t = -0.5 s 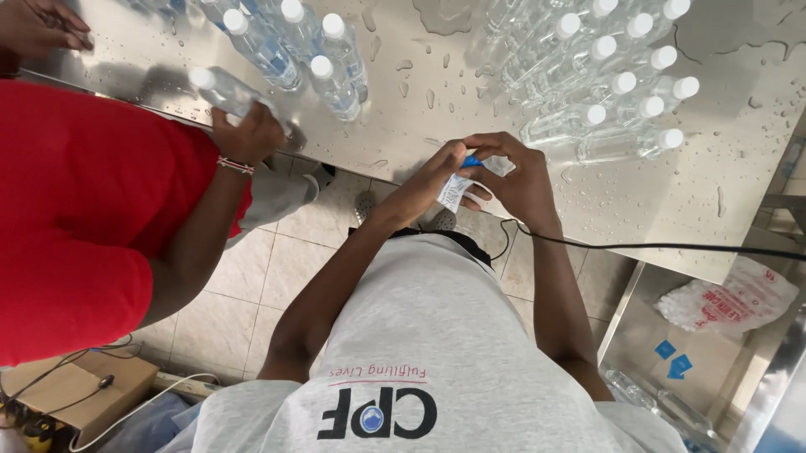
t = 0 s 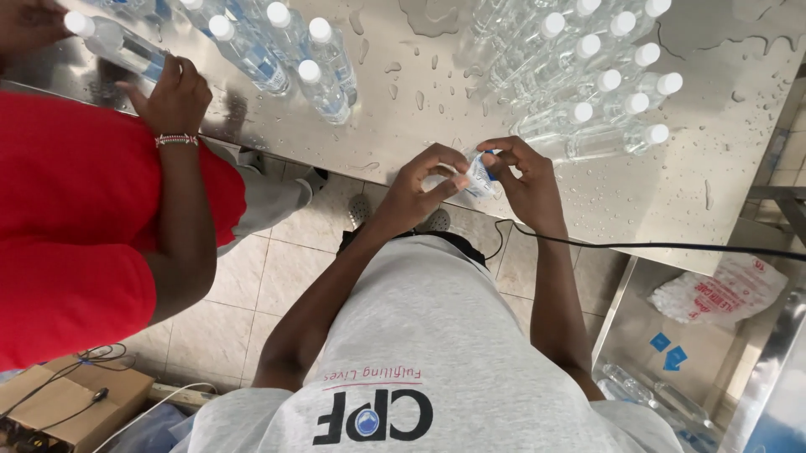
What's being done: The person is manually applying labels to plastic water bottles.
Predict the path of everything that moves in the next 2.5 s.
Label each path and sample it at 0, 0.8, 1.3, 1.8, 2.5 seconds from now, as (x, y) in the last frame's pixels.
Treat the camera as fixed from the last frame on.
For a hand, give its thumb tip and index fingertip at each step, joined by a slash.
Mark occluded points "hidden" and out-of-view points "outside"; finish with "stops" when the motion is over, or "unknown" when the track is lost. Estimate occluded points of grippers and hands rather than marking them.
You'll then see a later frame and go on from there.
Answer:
blue and white bottle label sleeve: (480, 174) (502, 165) (498, 160) stops
left hand: (462, 179)/(469, 165) (481, 158)/(477, 144) (492, 165)/(493, 131) (479, 157)/(492, 134) (478, 155)/(492, 144)
right hand: (484, 158)/(479, 149) (519, 144)/(515, 159) (511, 144)/(506, 153) (498, 166)/(517, 142) (511, 161)/(504, 134)

